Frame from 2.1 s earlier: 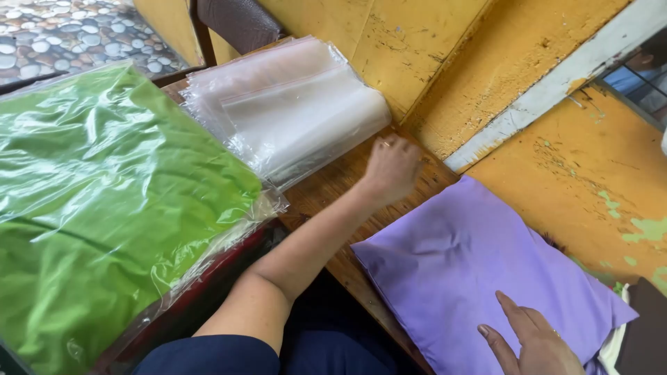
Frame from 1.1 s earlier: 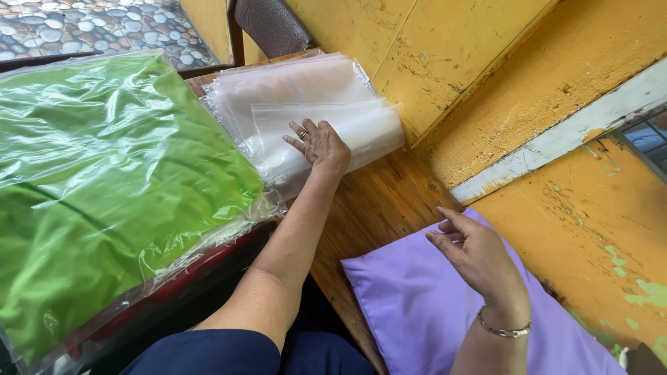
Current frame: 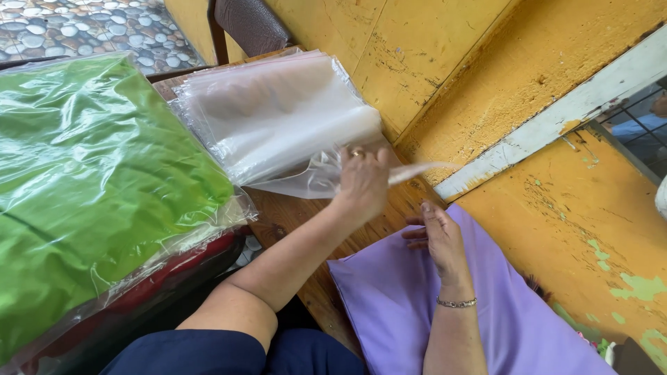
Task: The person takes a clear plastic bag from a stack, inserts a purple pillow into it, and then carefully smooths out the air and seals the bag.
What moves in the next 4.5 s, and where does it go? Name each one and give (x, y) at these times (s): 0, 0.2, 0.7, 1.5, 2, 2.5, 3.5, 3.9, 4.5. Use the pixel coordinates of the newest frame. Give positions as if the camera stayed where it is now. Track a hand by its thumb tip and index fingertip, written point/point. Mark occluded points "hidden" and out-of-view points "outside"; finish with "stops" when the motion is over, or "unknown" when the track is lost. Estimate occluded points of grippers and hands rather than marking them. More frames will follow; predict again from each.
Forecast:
clear plastic zip bag: (325, 172) (342, 182) (365, 195) (449, 224) (389, 205) (388, 205) (378, 203) (381, 206) (385, 200)
left hand: (375, 189)/(380, 172) (395, 228)/(401, 217) (363, 162)/(345, 165) (384, 168)/(370, 151) (471, 257)/(452, 242) (460, 253)/(449, 237) (456, 224)/(443, 204) (421, 233)/(433, 225) (413, 201)/(417, 198)
right hand: (426, 205)/(419, 203) (423, 204)/(414, 209) (414, 224)/(411, 220) (546, 272)/(542, 266) (463, 234)/(463, 239) (456, 226)/(460, 237) (425, 241)/(432, 233) (442, 239)/(453, 228) (454, 274)/(480, 265)

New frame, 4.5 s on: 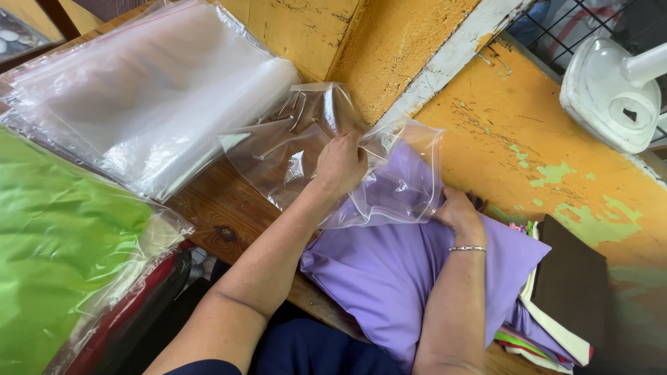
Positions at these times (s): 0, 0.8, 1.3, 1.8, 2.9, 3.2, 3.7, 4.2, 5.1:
purple pillow: (417, 260) (417, 260) (417, 260) (419, 267) (458, 305) (450, 298) (439, 261) (416, 245) (406, 252)
left hand: (359, 155)/(362, 150) (356, 145)/(356, 140) (359, 146)/(359, 139) (351, 143)/(346, 145) (405, 195)/(391, 210) (407, 184)/(400, 184) (418, 235)/(419, 233) (418, 228)/(416, 221) (399, 237)/(417, 202)
right hand: (412, 211)/(430, 194) (416, 197)/(449, 170) (435, 211)/(466, 191) (446, 242)/(472, 246) (488, 327)/(473, 262) (451, 299)/(409, 260) (428, 249)/(445, 218) (409, 258)/(452, 212) (498, 253)/(528, 242)

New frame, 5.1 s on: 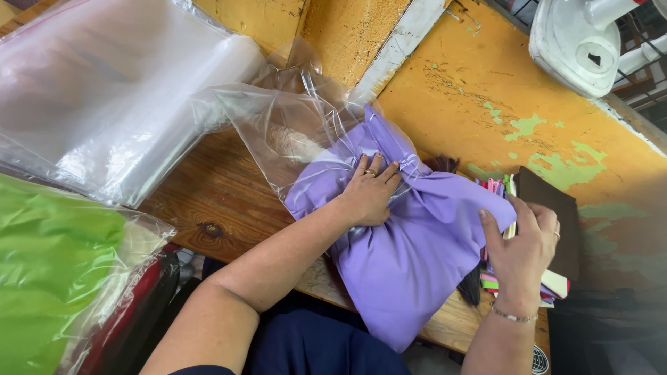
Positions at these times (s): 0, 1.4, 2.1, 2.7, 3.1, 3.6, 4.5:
clear plastic zip bag: (307, 135) (334, 117) (384, 142) (356, 130) (348, 125) (350, 134) (326, 132)
purple pillow: (396, 224) (365, 171) (399, 185) (387, 173) (371, 161) (375, 169) (345, 162)
left hand: (387, 210)/(400, 173) (431, 227)/(452, 199) (429, 210)/(425, 176) (420, 184)/(409, 142) (427, 209)/(432, 175) (442, 227)/(456, 190) (437, 226)/(430, 190)
right hand: (484, 212)/(510, 197) (425, 211)/(486, 187) (432, 225)/(475, 220) (418, 244)/(473, 209) (418, 204)/(429, 187) (446, 207)/(450, 198) (399, 209)/(407, 196)

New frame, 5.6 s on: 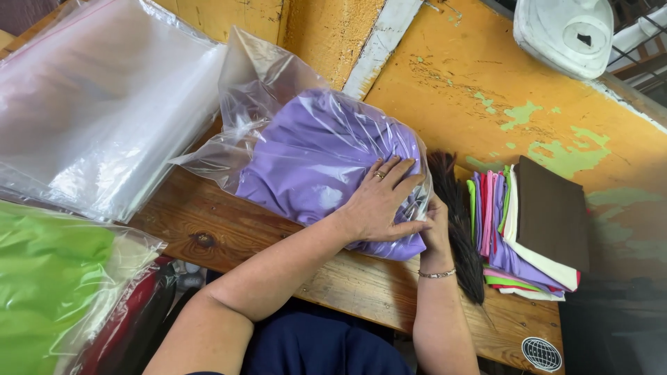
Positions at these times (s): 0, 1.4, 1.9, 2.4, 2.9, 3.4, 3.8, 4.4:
clear plastic zip bag: (307, 146) (313, 150) (315, 155) (328, 160) (331, 163) (357, 168) (367, 175) (368, 186)
purple pillow: (333, 169) (328, 177) (332, 182) (325, 160) (329, 163) (352, 157) (362, 164) (362, 172)
left hand: (426, 229)/(422, 176) (389, 203)/(397, 182) (388, 205)/(399, 187) (377, 184)/(394, 158) (400, 192)/(415, 162) (434, 275)/(462, 230) (422, 203)/(415, 161) (425, 210)/(411, 160)
right hand: (400, 205)/(405, 192) (430, 202)/(454, 176) (417, 199)/(426, 185) (411, 202)/(414, 189) (382, 218)/(406, 173) (423, 208)/(398, 176) (418, 202)/(453, 178) (443, 190)/(413, 198)

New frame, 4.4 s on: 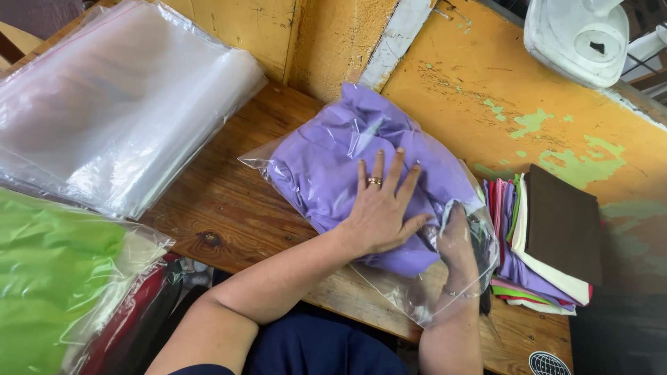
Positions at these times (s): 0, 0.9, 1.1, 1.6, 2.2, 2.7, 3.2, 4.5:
clear plastic zip bag: (375, 193) (388, 208) (377, 204) (401, 223) (389, 214) (389, 209) (382, 211) (367, 183)
purple pillow: (370, 179) (381, 203) (374, 199) (401, 218) (381, 209) (379, 204) (375, 205) (358, 168)
left hand: (431, 219)/(419, 169) (419, 205)/(400, 173) (414, 195)/(399, 167) (410, 193)/(393, 156) (417, 206)/(413, 169) (421, 206)/(416, 170) (393, 172)/(374, 149) (419, 185)/(406, 162)
right hand: (451, 200)/(421, 207) (432, 227)/(447, 203) (436, 242)/(449, 212) (449, 250)/(457, 219) (444, 212)/(467, 187) (439, 214)/(465, 193) (434, 229)/(460, 211) (430, 238)/(465, 223)

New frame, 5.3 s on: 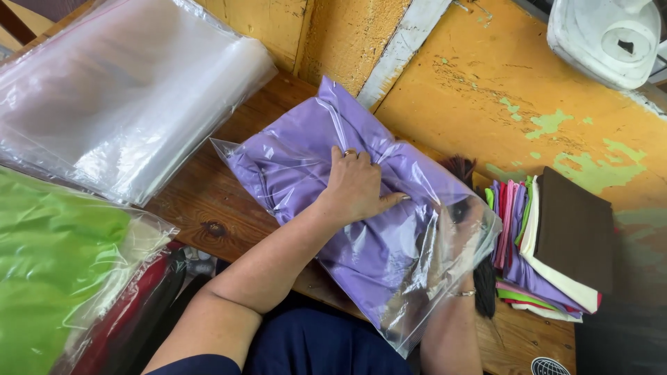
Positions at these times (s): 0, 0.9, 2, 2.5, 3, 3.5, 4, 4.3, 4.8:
clear plastic zip bag: (360, 208) (367, 208) (357, 200) (356, 223) (358, 213) (361, 210) (358, 219) (355, 220) (361, 217)
purple pillow: (344, 193) (356, 197) (351, 195) (351, 220) (350, 212) (353, 208) (348, 217) (345, 219) (353, 216)
left hand: (403, 201)/(370, 175) (408, 202)/(392, 160) (397, 191)/(386, 166) (422, 195)/(412, 158) (403, 168)/(393, 137) (400, 162)/(389, 131) (396, 176)/(386, 145) (395, 183)/(387, 154) (398, 185)/(388, 155)
right hand: (430, 197)/(479, 189) (544, 236)/(543, 229) (362, 249)/(394, 206) (425, 204)/(450, 166) (404, 191)/(431, 176) (403, 179)/(428, 167) (396, 192)/(424, 177) (395, 199)/(424, 183) (396, 210)/(418, 185)

